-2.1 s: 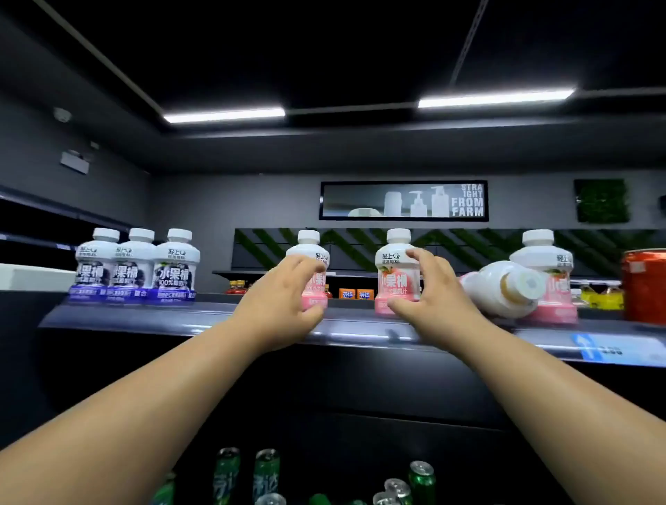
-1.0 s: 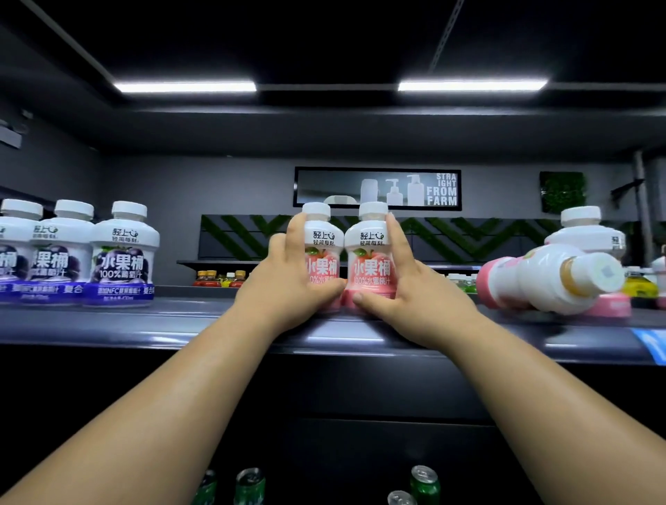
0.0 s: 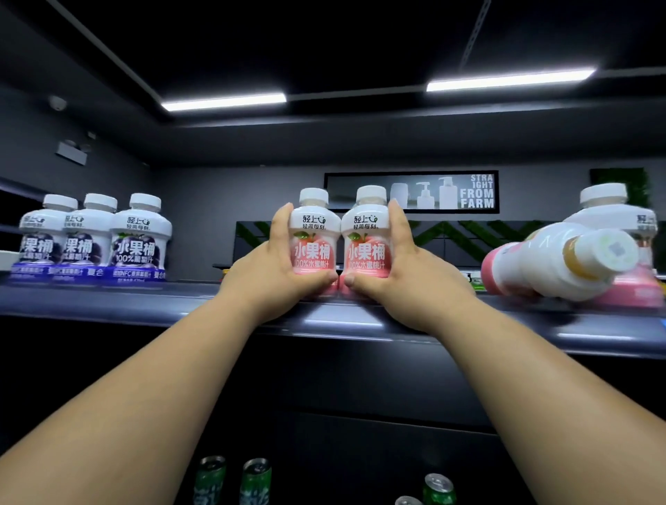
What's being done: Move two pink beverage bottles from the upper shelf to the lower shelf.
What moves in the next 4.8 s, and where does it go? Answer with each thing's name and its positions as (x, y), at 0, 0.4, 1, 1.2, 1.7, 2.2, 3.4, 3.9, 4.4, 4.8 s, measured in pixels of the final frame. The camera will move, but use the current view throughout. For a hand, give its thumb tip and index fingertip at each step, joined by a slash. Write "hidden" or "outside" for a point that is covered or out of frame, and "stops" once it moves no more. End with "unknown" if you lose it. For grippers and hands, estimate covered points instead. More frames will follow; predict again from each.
pink-label juice bottle: (313, 242) (311, 241) (289, 210) (291, 219) (288, 221) (376, 256) hidden outside outside outside
pink-label juice bottle: (369, 241) (368, 240) (363, 230) (369, 226) (368, 223) (497, 270) hidden outside outside outside
left hand: (336, 273)/(288, 201) (330, 270)/(289, 198) (321, 249)/(266, 180) (324, 259)/(272, 189) (310, 244)/(303, 222) (415, 314)/(381, 260) unknown
right hand: (346, 274)/(396, 196) (347, 273)/(399, 195) (354, 254)/(405, 191) (358, 258)/(400, 206) (345, 256)/(395, 206) (471, 328)/(498, 275) unknown

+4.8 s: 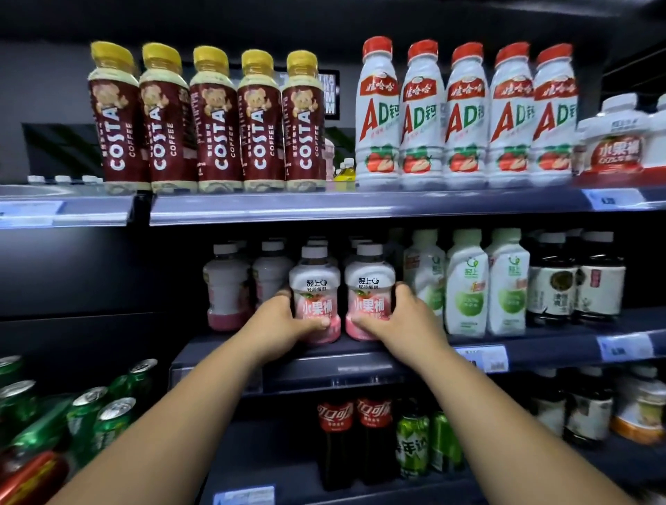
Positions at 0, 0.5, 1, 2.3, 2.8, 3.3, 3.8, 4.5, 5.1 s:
left hand: (328, 326)/(309, 305) (343, 342)/(315, 308) (346, 340)/(312, 308) outside outside outside outside outside outside
right hand: (349, 317)/(391, 308) (359, 318)/(391, 307) (357, 332)/(391, 298) outside outside outside outside outside outside

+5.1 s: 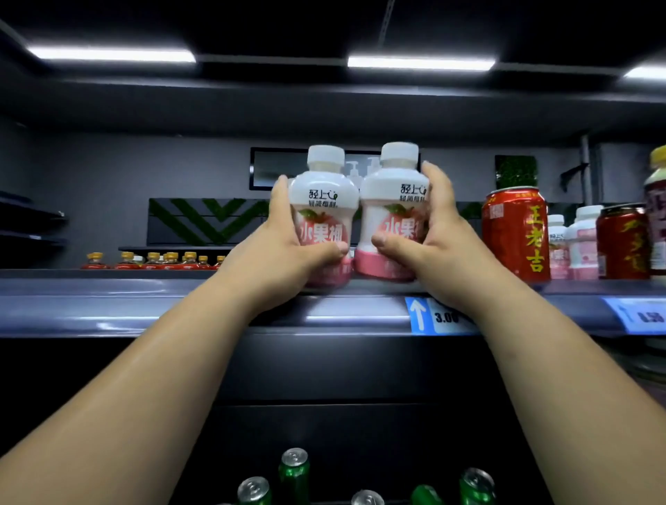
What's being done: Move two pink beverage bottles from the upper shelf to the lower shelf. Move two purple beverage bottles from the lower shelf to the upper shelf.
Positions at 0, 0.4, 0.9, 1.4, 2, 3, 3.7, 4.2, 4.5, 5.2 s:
pink-label juice bottle: (324, 216) (319, 200) (430, 245) outside outside outside stops
pink-label juice bottle: (393, 212) (399, 203) (561, 250) outside outside outside stops
left hand: (349, 245)/(291, 170) (346, 230)/(302, 168) (493, 313)/(400, 206) unknown
right hand: (371, 235)/(417, 157) (383, 231)/(432, 145) (567, 315)/(637, 164) unknown

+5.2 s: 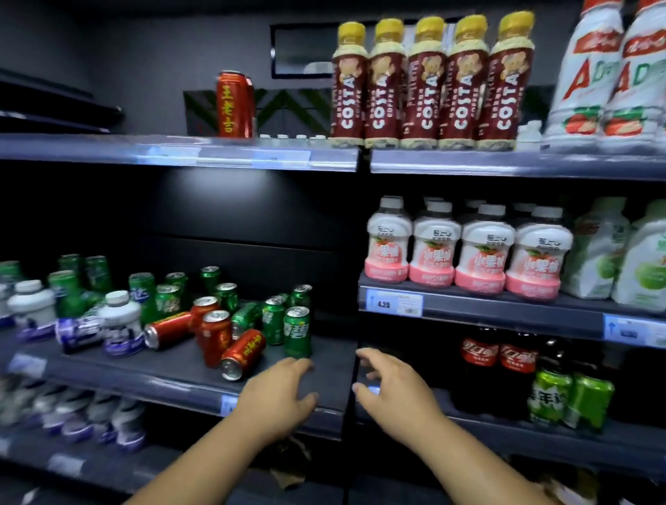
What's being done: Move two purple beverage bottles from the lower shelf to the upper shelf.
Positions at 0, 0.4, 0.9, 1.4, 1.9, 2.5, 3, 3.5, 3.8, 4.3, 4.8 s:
purple-label juice bottle: hidden (33, 311) (33, 311) (33, 311) (33, 311) (9, 309) (9, 306) outside outside outside outside
left hand: (320, 392)/(316, 361) (99, 424)/(114, 392) outside outside outside outside outside outside outside outside outside
right hand: (352, 387)/(353, 351) (135, 422)/(155, 377) outside outside/(20, 331) (1, 327)/(38, 285) outside/(18, 288) outside/(13, 288) outside outside outside outside

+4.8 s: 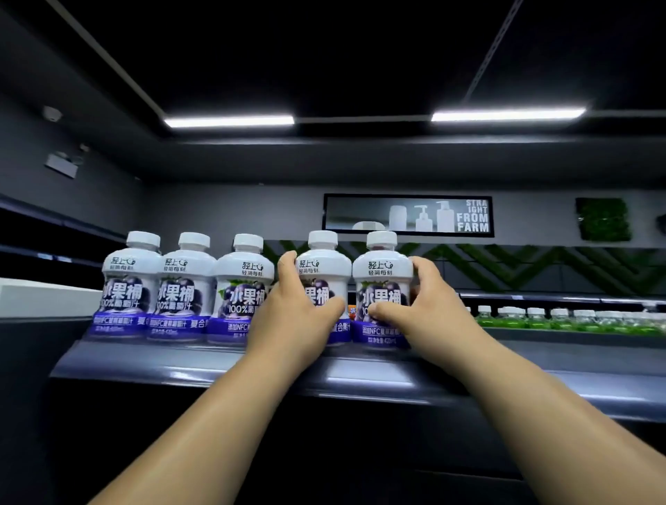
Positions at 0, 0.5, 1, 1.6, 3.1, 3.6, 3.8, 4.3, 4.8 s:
purple-label juice bottle: (323, 288) (309, 290) (302, 290) (301, 290) hidden hidden hidden (296, 291) (296, 291)
purple-label juice bottle: (382, 289) (366, 292) (359, 292) (359, 292) (340, 293) stops
left hand: (334, 296)/(292, 251) (328, 308)/(283, 243) (318, 304)/(280, 247) (318, 308)/(284, 256) outside outside outside outside outside
right hand: (368, 311)/(392, 268) (350, 314)/(374, 271) (342, 332)/(390, 248) (346, 329)/(385, 247) outside outside outside outside outside

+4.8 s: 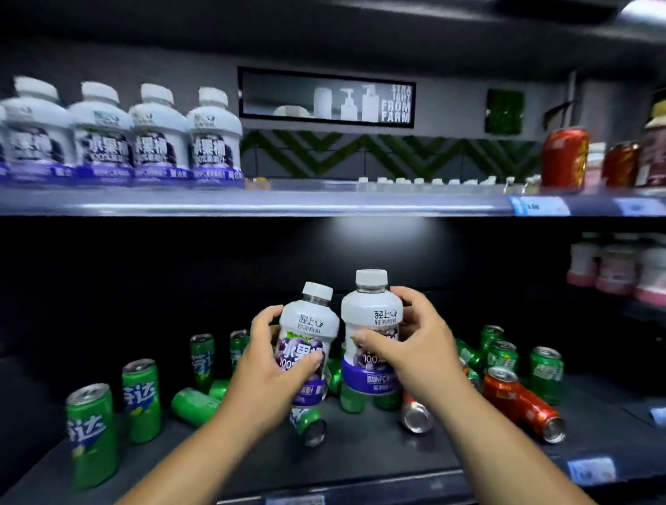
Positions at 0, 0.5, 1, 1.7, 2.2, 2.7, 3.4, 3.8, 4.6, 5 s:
purple-label juice bottle: (306, 344) (310, 133) (310, 137) (298, 148) (291, 145) (270, 143) stops
purple-label juice bottle: (371, 332) (380, 144) (357, 145) (352, 149) (348, 148) (315, 147) (316, 148) (317, 144) stops
left hand: (322, 359)/(295, 311) (327, 144)/(285, 102) (326, 148)/(286, 111) (313, 161)/(270, 112) (310, 156)/(273, 106) (285, 157)/(253, 109) (278, 163)/(263, 112) (292, 169)/(266, 114) (293, 170)/(278, 127) (297, 179)/(280, 139)
right hand: (356, 341)/(383, 297) (362, 141)/(392, 110) (340, 142)/(366, 123) (342, 159)/(366, 118) (337, 159)/(363, 120) (304, 163)/(337, 119) (301, 171)/(341, 114) (303, 173)/(328, 108) (304, 172)/(328, 109) (306, 184)/(330, 134)

